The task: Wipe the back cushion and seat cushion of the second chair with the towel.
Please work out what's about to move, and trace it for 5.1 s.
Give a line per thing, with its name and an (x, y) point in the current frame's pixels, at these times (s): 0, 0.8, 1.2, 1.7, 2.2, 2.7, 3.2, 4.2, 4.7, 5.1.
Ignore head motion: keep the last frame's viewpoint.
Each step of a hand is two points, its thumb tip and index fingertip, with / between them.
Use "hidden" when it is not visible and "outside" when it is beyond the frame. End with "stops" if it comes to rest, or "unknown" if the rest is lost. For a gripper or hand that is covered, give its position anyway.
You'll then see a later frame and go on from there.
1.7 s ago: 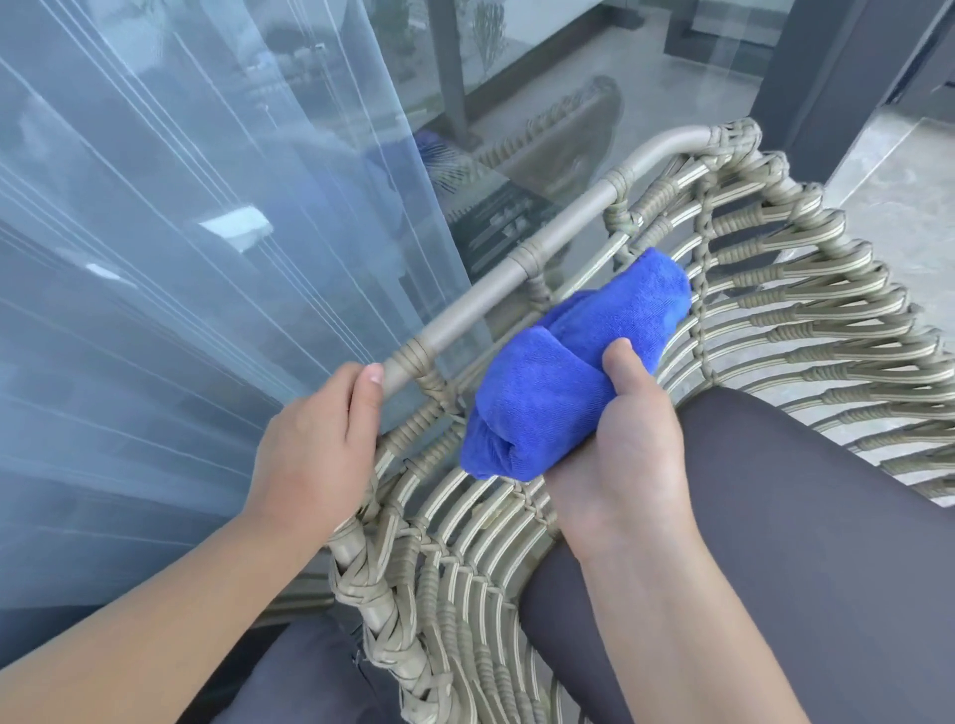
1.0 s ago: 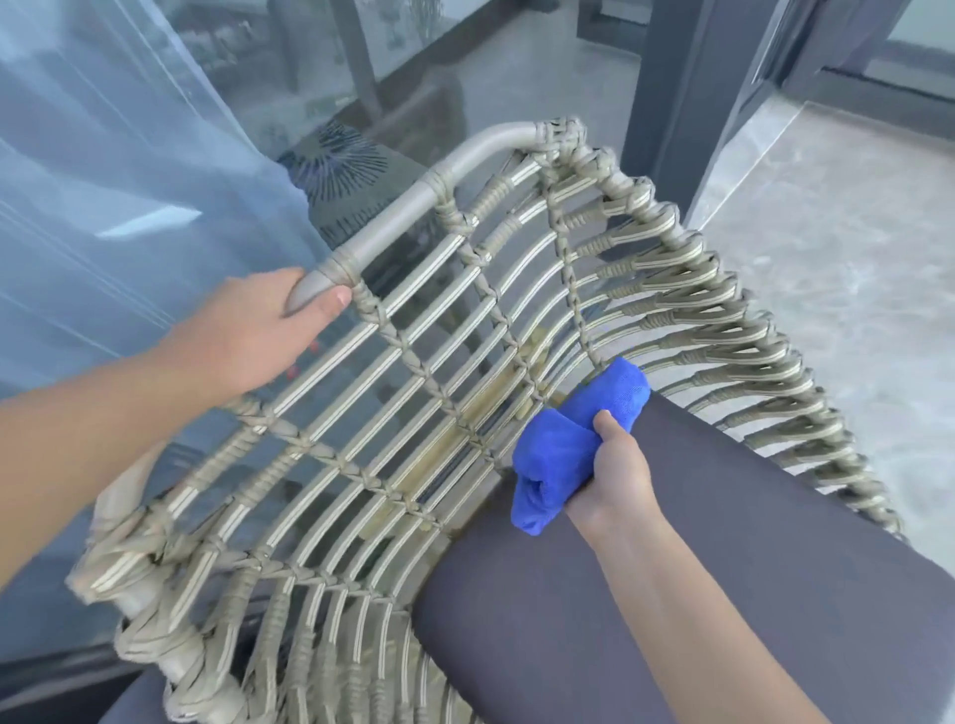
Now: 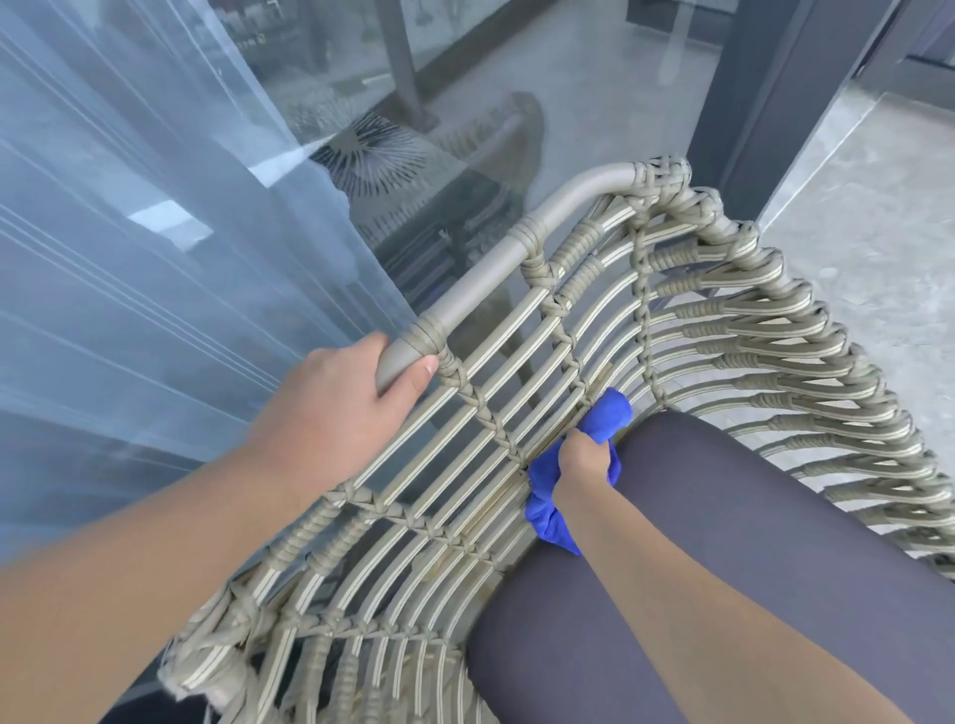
blue towel: (564, 466) (521, 339) (529, 314) (676, 411) (620, 419) (615, 389) (591, 302) (651, 245) (643, 301) (677, 330)
left hand: (430, 353)/(391, 389) (426, 359)/(373, 376) (425, 360)/(368, 380) (426, 363)/(380, 388) (424, 370)/(379, 391) (423, 365)/(375, 386) (424, 368)/(375, 390) (427, 350)/(376, 377) (425, 347)/(379, 377) (415, 349)/(364, 373)
right hand: (565, 433)/(573, 432) (513, 329)/(508, 319) (537, 302)/(522, 294) (688, 396)/(679, 406) (629, 386)/(624, 398) (625, 354)/(618, 362) (603, 251)/(584, 255) (714, 253)/(663, 205) (691, 308)/(640, 275) (710, 308)/(670, 311)

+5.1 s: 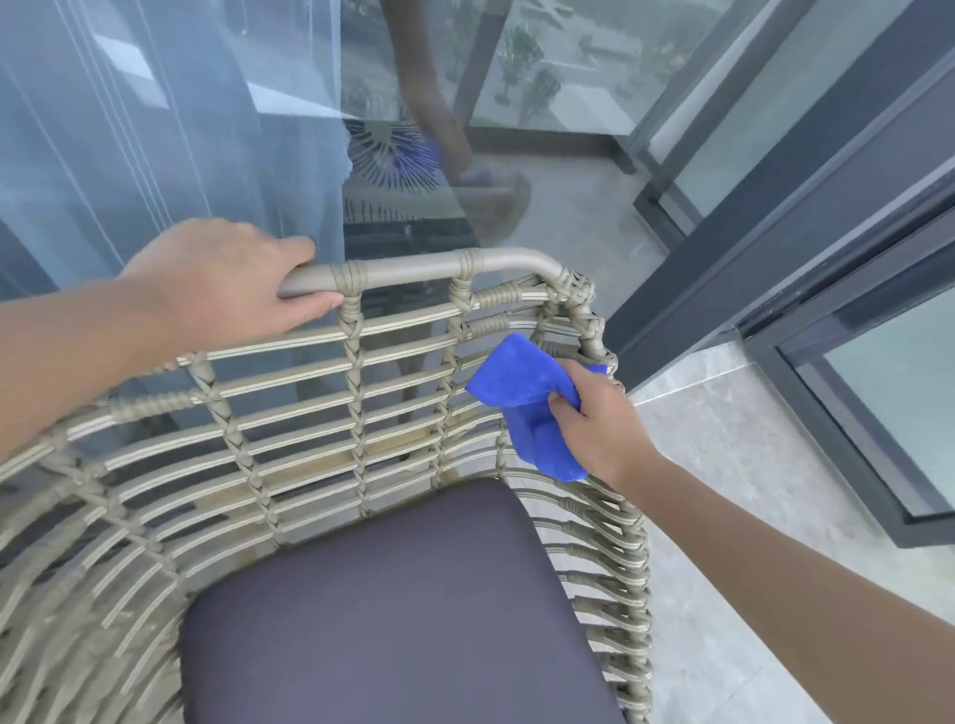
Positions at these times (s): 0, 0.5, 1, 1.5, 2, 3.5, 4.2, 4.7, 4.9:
blue towel: (534, 400) (502, 376) (534, 389) (541, 404) (553, 408) (557, 446) (528, 405) (544, 477) (550, 493)
left hand: (339, 288)/(285, 284) (512, 473)/(488, 443) (435, 631)/(391, 556) (447, 632)/(395, 552) stops
right hand: (562, 396)/(537, 384) (564, 362)/(515, 348) (558, 446)/(512, 409) (573, 461)/(541, 436) (576, 459)/(546, 434) (602, 480)/(581, 477) (554, 449)/(531, 426) (567, 529)/(545, 495) (577, 550)/(552, 511)

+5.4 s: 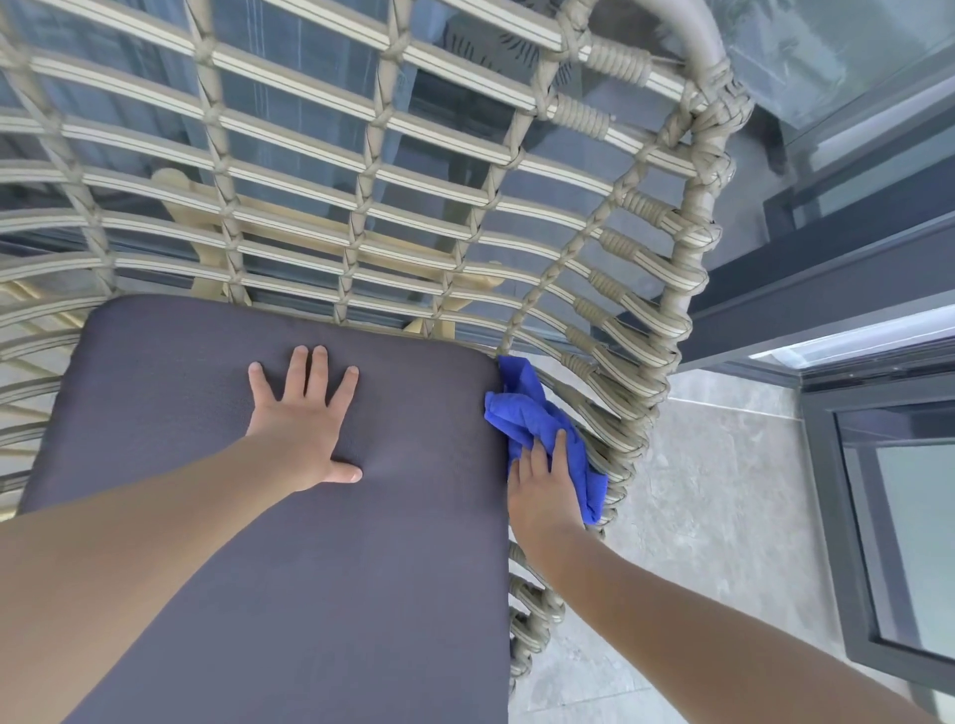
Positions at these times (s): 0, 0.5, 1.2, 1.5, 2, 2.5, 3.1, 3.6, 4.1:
blue towel: (540, 427) (539, 453) (546, 528) (549, 561) (549, 595) (549, 608) (650, 565) (870, 365) (783, 132)
left hand: (364, 465)/(349, 362) (358, 494)/(350, 365) (359, 500)/(350, 370) (360, 502)/(351, 372) (359, 500)/(350, 370) (355, 500)/(346, 369) (450, 473)/(459, 430) (803, 29)/(751, 36) (768, 88)/(719, 68)
right hand: (522, 496)/(516, 442) (523, 520)/(518, 467) (525, 609)/(515, 539) (524, 634)/(514, 568) (527, 673)/(513, 605) (539, 719)/(535, 675) (694, 565)/(669, 540) (901, 369)/(919, 333) (780, 167)/(787, 125)

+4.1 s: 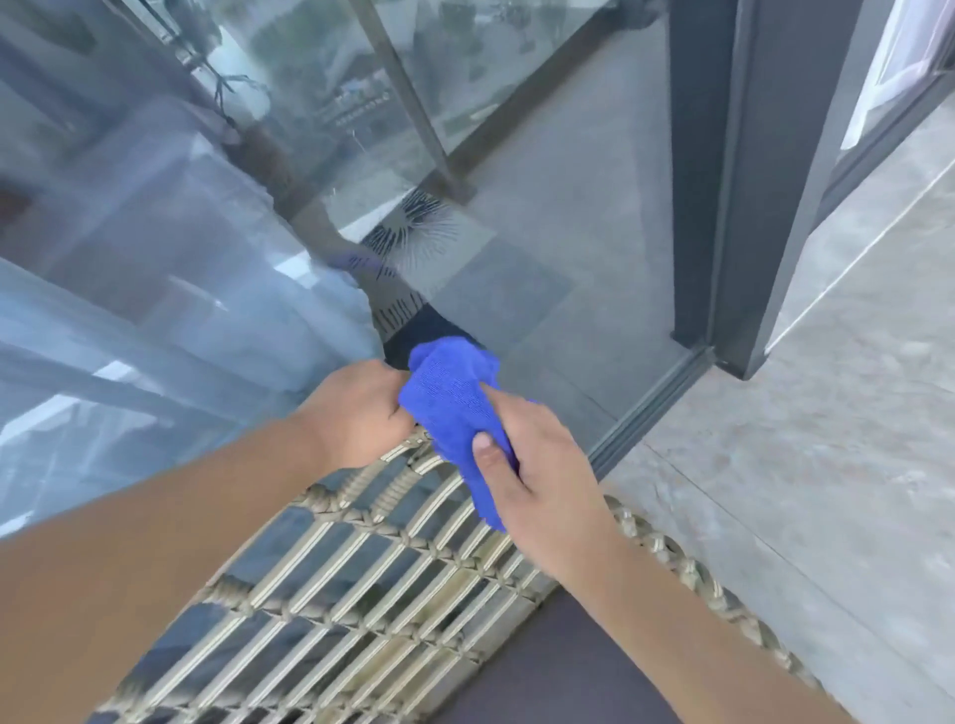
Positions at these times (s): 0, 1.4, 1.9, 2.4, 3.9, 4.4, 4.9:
blue towel: (455, 411) (599, 476) outside outside (734, 583) outside outside
left hand: (423, 390)/(393, 413) (407, 349)/(375, 407) unknown
right hand: (482, 426)/(455, 398) (657, 526)/(623, 469) outside outside (816, 581)/(800, 559) outside outside

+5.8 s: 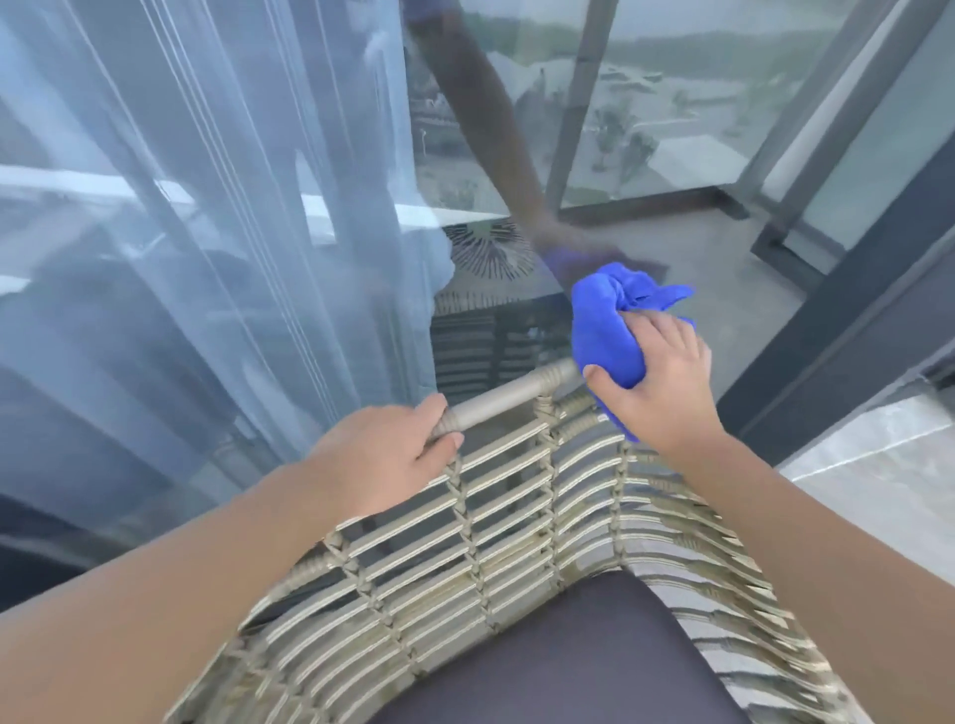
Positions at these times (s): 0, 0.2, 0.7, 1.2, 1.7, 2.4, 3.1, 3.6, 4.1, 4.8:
blue towel: (615, 325) (600, 329) (431, 373) (110, 548) (296, 645) (286, 712) outside outside outside outside
left hand: (461, 433)/(433, 437) (458, 436)/(431, 437) (308, 456)/(285, 510) (70, 583)/(155, 594) (148, 643)/(164, 669) (187, 645)/(177, 701) (173, 640)/(189, 673) (173, 648)/(193, 674) (174, 644)/(194, 671) (166, 647)/(192, 660)
right hand: (594, 367)/(610, 331) (581, 363)/(593, 347) (424, 420)/(431, 406) (132, 618)/(124, 570) (310, 668)/(306, 661) outside outside outside outside outside

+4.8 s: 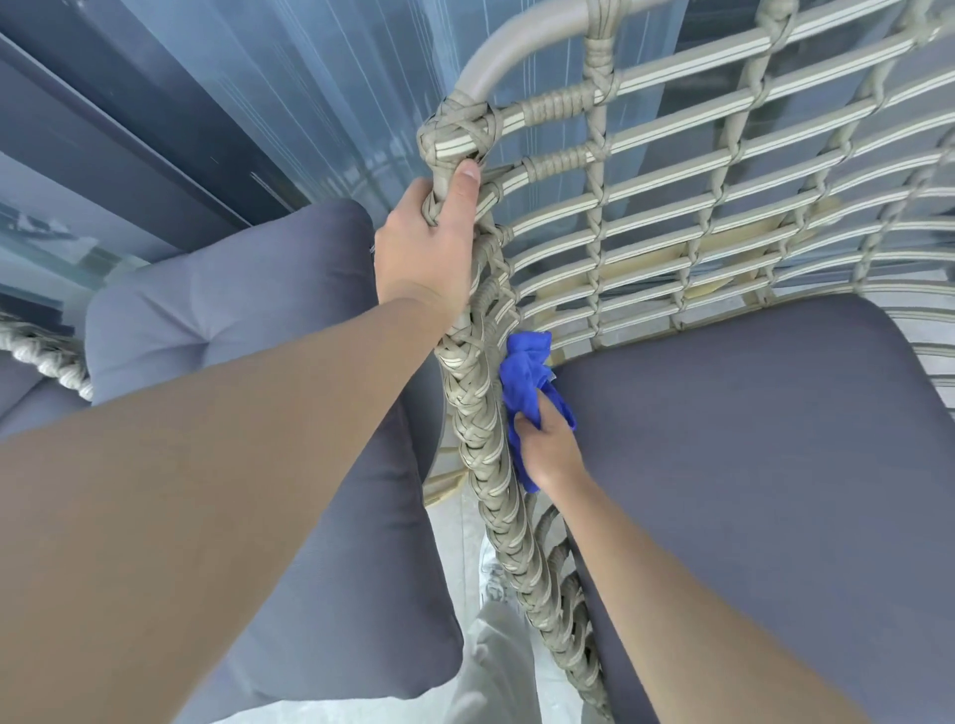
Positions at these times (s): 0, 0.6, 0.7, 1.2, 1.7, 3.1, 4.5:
blue towel: (530, 391) (547, 467) (548, 481) (579, 579) (513, 270) (556, 407) (579, 588)
left hand: (465, 159)/(468, 206) (463, 153)/(470, 206) (460, 158)/(470, 207) (466, 165)/(471, 210) (467, 163)/(473, 204) (478, 160)/(480, 215) (496, 453)/(484, 432)
right hand: (520, 420)/(507, 399) (555, 521)/(541, 481) (555, 533)/(538, 493) (591, 620)/(574, 583) (516, 294)/(520, 253) (599, 432)/(577, 394) (587, 657)/(578, 592)

